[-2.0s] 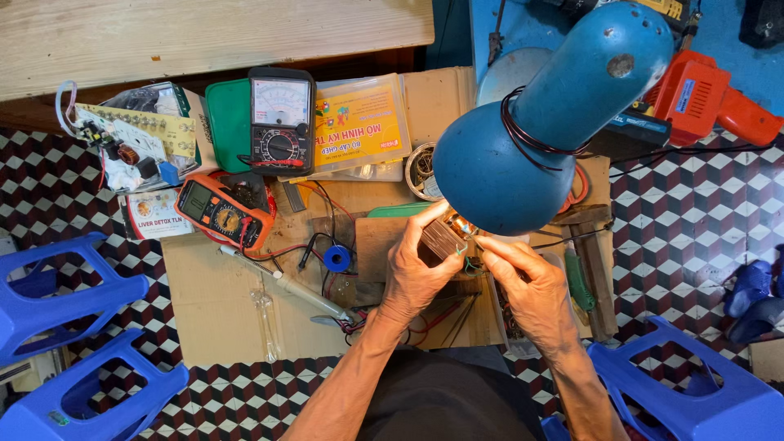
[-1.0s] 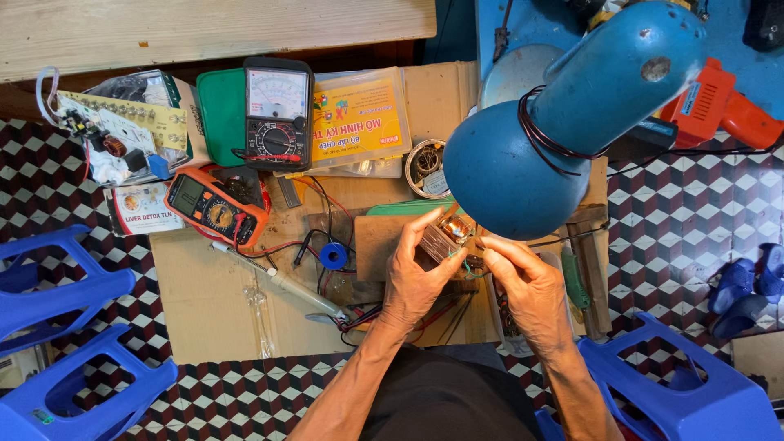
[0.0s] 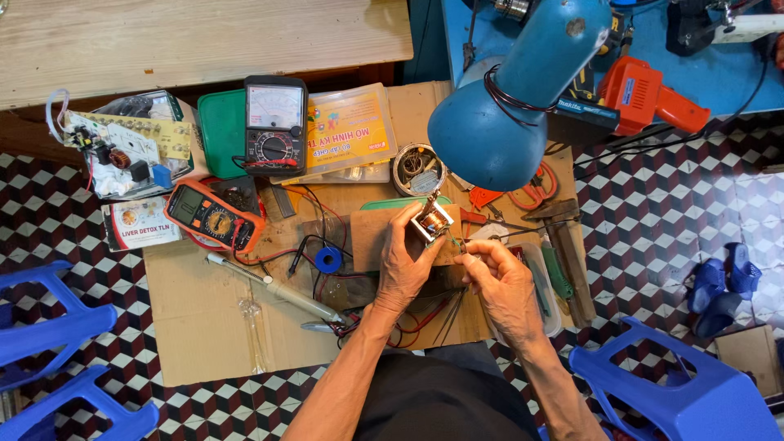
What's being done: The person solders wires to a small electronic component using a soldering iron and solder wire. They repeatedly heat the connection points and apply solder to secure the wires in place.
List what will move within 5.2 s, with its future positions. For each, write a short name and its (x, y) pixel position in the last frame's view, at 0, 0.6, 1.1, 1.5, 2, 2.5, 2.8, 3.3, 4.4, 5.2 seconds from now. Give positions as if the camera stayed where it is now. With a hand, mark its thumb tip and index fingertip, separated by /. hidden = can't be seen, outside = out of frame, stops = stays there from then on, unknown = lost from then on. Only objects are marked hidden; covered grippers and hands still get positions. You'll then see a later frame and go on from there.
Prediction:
small copper-wound transformer with wire leads: (432, 222) (432, 216) (444, 219) (435, 220) (428, 220) (437, 214) (440, 212) (439, 202) (446, 189) (459, 203)
left hand: (442, 240)/(418, 206) (436, 236)/(410, 204) (455, 245)/(425, 226) (439, 252)/(416, 188) (432, 236)/(415, 199) (448, 226)/(434, 194) (455, 221)/(436, 194) (462, 208)/(435, 182) (459, 217)/(438, 180) (468, 211)/(446, 177)
right hand: (469, 259)/(463, 249) (471, 245)/(464, 226) (476, 236)/(472, 203) (472, 238)/(466, 222) (456, 235)/(449, 221) (460, 213)/(458, 211) (465, 212)/(462, 208) (465, 198)/(466, 192) (466, 182)/(470, 170) (494, 214)/(488, 200)

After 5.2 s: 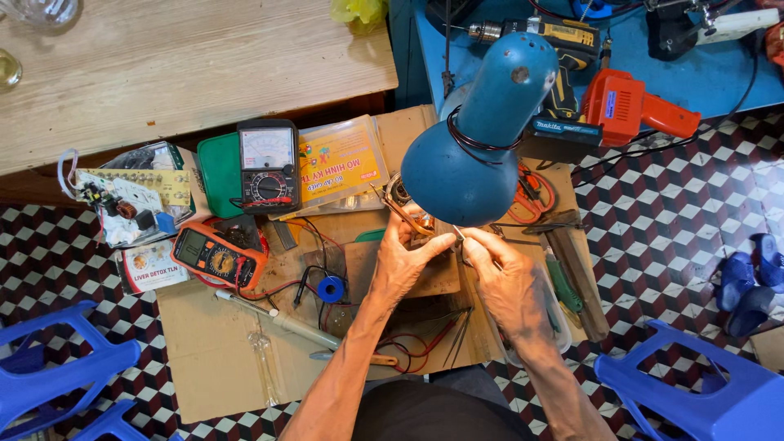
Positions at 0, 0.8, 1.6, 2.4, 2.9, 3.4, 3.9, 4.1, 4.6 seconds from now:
small copper-wound transformer with wire leads: (439, 233) (433, 237) (429, 239) (425, 240) (423, 242) (426, 249) stops
left hand: (448, 239)/(427, 207) (448, 242)/(429, 220) (448, 248)/(427, 226) (444, 251)/(424, 227) (445, 251)/(423, 228) (444, 261)/(427, 235) stops
right hand: (470, 242)/(464, 228) (458, 241)/(462, 230) (452, 241)/(460, 234) (447, 240)/(455, 229) (445, 241)/(453, 227) (445, 258)/(448, 240) (443, 263)/(445, 248) (445, 266)/(444, 251) (446, 261)/(444, 260)

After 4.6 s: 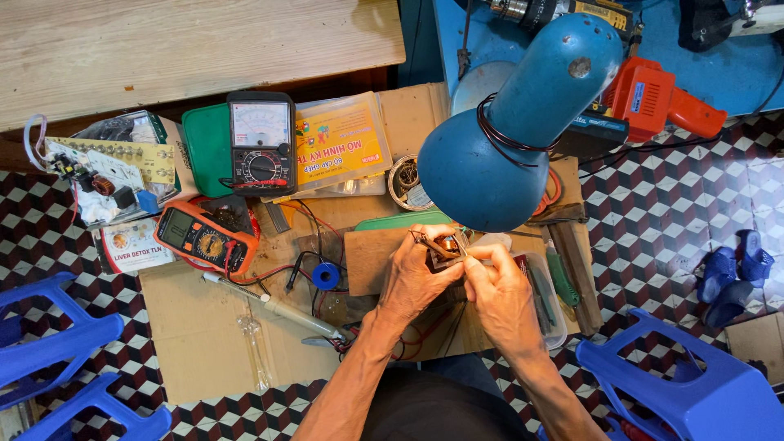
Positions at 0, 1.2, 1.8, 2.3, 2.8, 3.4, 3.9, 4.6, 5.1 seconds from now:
left hand: (462, 260)/(450, 231) (463, 260)/(450, 233) (466, 261)/(440, 224) (460, 245)/(441, 217) (461, 245)/(441, 215) (465, 245)/(440, 219) (461, 245)/(443, 218) (462, 249)/(447, 221) (464, 249)/(449, 225)
right hand: (469, 261)/(465, 259) (468, 268)/(465, 249) (469, 268)/(478, 246) (462, 252)/(470, 242) (459, 251)/(463, 244) (468, 250)/(471, 246) (462, 256)/(461, 243) (463, 256)/(467, 249) (460, 253)/(468, 250)

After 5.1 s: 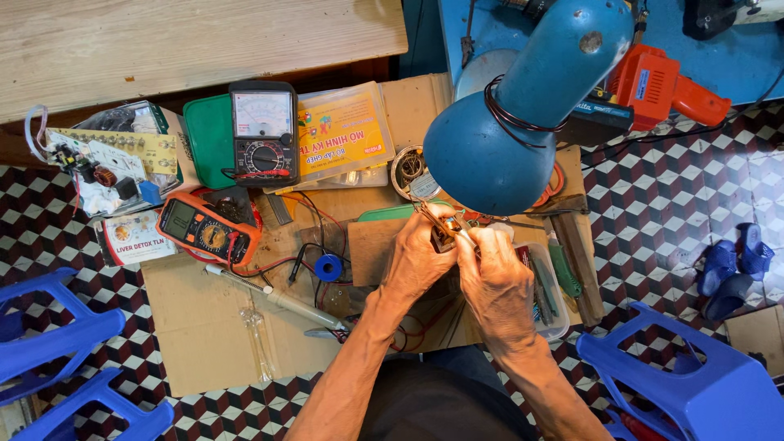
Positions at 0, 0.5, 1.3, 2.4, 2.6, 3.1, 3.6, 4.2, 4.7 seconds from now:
small copper-wound transformer with wire leads: (448, 232) (450, 233) (452, 236) (470, 240) (467, 238) (464, 238) stops
left hand: (465, 239)/(450, 214) (467, 242)/(452, 215) (473, 247)/(443, 203) (476, 256)/(444, 209) (468, 250)/(437, 206) (452, 242)/(447, 229) (425, 231)/(449, 211) (432, 240)/(435, 229) (430, 235)/(434, 227)
right hand: (461, 242)/(469, 239) (467, 245)/(473, 238) (475, 248)/(479, 252) (489, 265)/(489, 223) (473, 267)/(471, 227) (458, 260)/(483, 224) (445, 257)/(467, 215) (448, 245)/(477, 223) (444, 247)/(472, 226)

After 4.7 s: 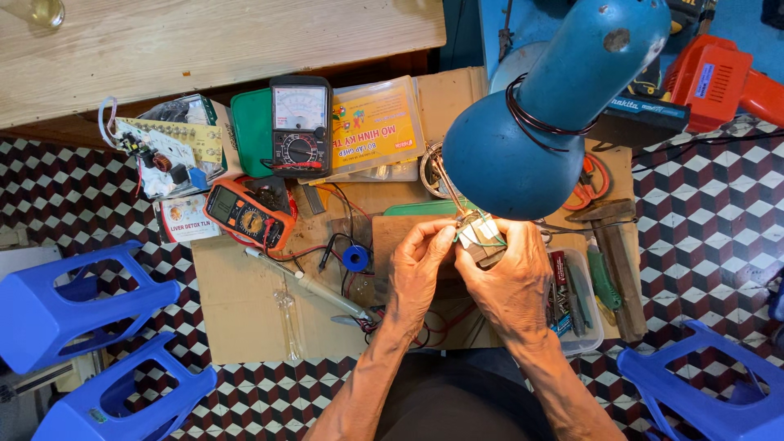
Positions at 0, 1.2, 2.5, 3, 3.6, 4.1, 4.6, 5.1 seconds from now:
small copper-wound transformer with wire leads: (480, 238) (481, 236) (478, 236) (477, 238) (478, 237) (462, 248) (457, 239) (470, 246)
left hand: (448, 232)/(454, 224) (450, 228)/(456, 226) (448, 229)/(452, 227) (448, 232)/(451, 224) (457, 237)/(461, 209) (447, 238)/(461, 221) (435, 228)/(452, 216) (448, 224)/(480, 211)
right hand: (461, 246)/(492, 226) (462, 239)/(489, 215) (461, 237)/(491, 216) (454, 241)/(486, 214) (459, 243)/(473, 211) (570, 300)/(570, 290) (551, 303)/(554, 302) (560, 297)/(566, 297)

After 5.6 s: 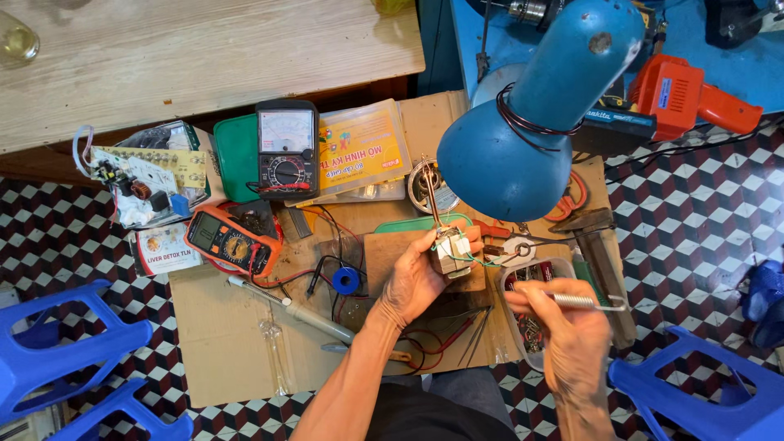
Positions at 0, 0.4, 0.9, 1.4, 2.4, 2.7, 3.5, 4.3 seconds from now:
metal hand tool with coiled spring handle: (571, 301) (509, 242) (506, 246) (500, 247) (497, 255) stops
right hand: (536, 295)/(542, 289) (481, 234)/(485, 227) (483, 237)/(481, 225) (479, 243)/(481, 231) (472, 249)/(474, 243) stops

